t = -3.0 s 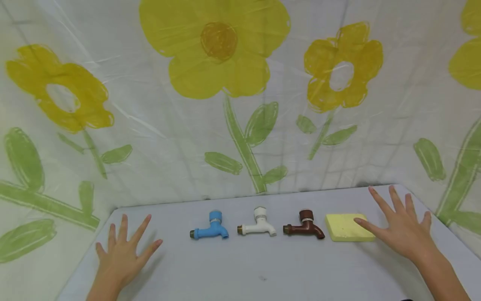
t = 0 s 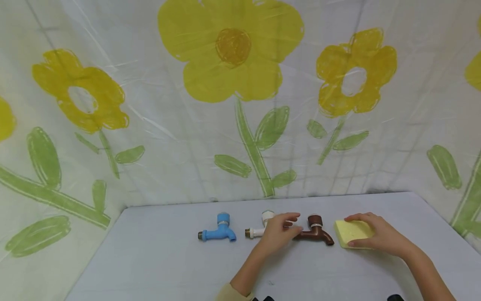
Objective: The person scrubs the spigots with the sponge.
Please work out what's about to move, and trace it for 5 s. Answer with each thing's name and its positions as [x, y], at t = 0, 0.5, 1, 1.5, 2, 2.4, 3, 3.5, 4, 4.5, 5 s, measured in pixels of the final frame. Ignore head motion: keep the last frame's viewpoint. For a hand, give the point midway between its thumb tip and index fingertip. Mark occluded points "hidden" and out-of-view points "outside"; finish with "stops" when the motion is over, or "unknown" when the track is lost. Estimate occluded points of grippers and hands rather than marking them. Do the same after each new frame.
brown spigot: [316, 233] [316, 234] [316, 232] [316, 230] [317, 230] [316, 230] [313, 220] [310, 214] [307, 215] [307, 219] [305, 220]
yellow sponge: [353, 232] [354, 232] [354, 233] [355, 230] [355, 229] [351, 228] [342, 222] [338, 218] [333, 218] stops
left hand: [299, 222] [306, 233] [307, 235] [308, 233] [309, 231] [303, 229] [296, 220] [291, 214] [292, 214] [295, 217] [296, 217]
right hand: [344, 233] [345, 234] [347, 233] [349, 232] [348, 230] [344, 230] [333, 223] [330, 219] [326, 220] stops

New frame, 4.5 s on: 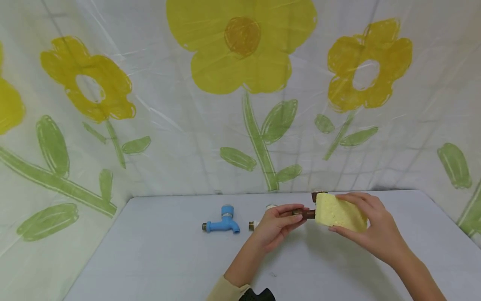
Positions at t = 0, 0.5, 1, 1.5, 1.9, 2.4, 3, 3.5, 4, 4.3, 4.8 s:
brown spigot: [311, 214] [309, 215] [321, 199] [322, 198] [322, 197] [304, 210] [300, 211] [300, 207] [304, 222] stops
yellow sponge: [340, 212] [337, 212] [329, 220] [329, 221] [329, 220] [330, 218] [323, 219] [318, 221] [316, 221] [317, 218] [321, 216]
right hand: [333, 214] [330, 216] [321, 223] [320, 223] [321, 223] [322, 220] [318, 220] [314, 216] [313, 217] [315, 215] [318, 214]

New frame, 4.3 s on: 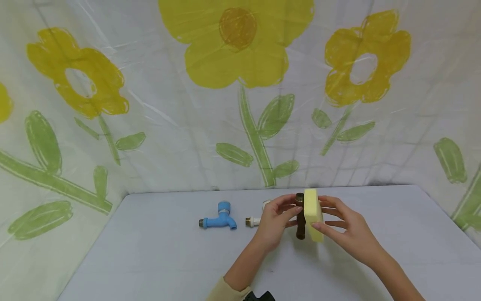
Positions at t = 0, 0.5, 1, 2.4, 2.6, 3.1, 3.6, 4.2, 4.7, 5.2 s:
brown spigot: [301, 218] [298, 217] [293, 216] [287, 207] [283, 207] [280, 206] [284, 209] [288, 210] stops
yellow sponge: [313, 214] [317, 212] [321, 213] [331, 212] [330, 212] [329, 210] [334, 214] [327, 214] [322, 216] [313, 219]
left hand: [299, 203] [296, 201] [296, 203] [284, 200] [280, 199] [279, 198] [280, 194] [281, 193] stops
right hand: [312, 211] [314, 210] [317, 208] [325, 211] [324, 212] [322, 212] [326, 217] [319, 218] [312, 219] [306, 222]

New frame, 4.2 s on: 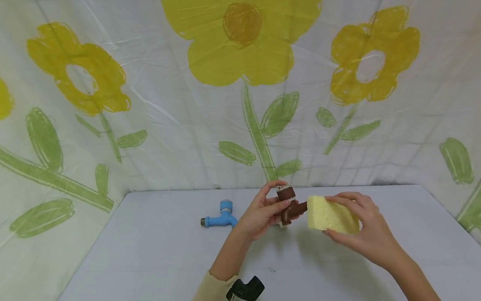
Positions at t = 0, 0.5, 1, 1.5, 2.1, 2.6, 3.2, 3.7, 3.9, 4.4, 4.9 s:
brown spigot: [291, 210] [294, 211] [291, 210] [294, 204] [298, 201] [298, 198] [296, 198] [297, 208] [298, 209] [295, 206] [296, 205]
yellow sponge: [331, 215] [326, 216] [317, 219] [317, 226] [320, 226] [319, 229] [320, 223] [325, 214] [333, 206] [326, 216] [326, 214]
right hand: [322, 218] [316, 220] [310, 223] [309, 229] [310, 229] [308, 233] [312, 227] [319, 216] [327, 207] [321, 217] [323, 219]

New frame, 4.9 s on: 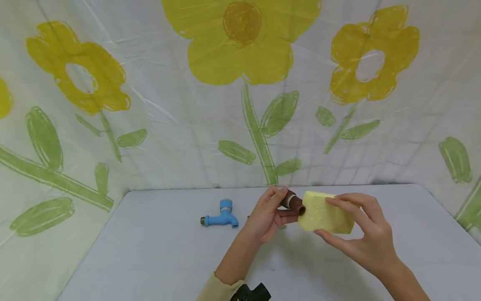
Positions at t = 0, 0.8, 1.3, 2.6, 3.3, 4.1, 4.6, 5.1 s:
brown spigot: [296, 204] [294, 206] [289, 204] [302, 211] [310, 218] [308, 213] [304, 212] [308, 213]
yellow sponge: [325, 212] [327, 211] [336, 206] [332, 207] [332, 205] [332, 214] [336, 215] [337, 214]
left hand: [284, 193] [281, 192] [277, 188] [295, 193] [305, 201] stops
right hand: [322, 218] [329, 216] [337, 211] [330, 207] [330, 205] [329, 203] [334, 202] [336, 204]

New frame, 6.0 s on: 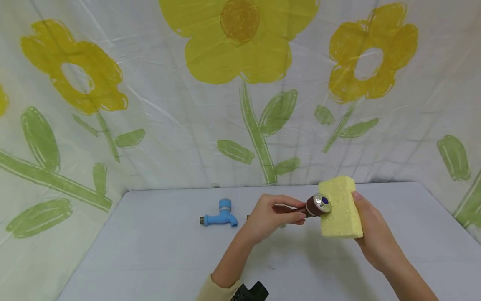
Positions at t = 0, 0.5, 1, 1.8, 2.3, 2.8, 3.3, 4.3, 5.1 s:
brown spigot: [309, 209] [307, 215] [298, 224] [292, 232] [290, 217] [292, 209] [299, 218] [297, 211] [291, 203]
yellow sponge: [340, 208] [341, 212] [342, 224] [336, 234] [333, 225] [330, 213] [335, 213] [336, 210] [336, 209]
left hand: [302, 211] [295, 208] [292, 208] [297, 217] [290, 202] [284, 195] [292, 204] [289, 198] [283, 189]
right hand: [343, 197] [341, 202] [339, 213] [324, 233] [321, 231] [332, 219] [331, 209] [335, 202] [332, 198]

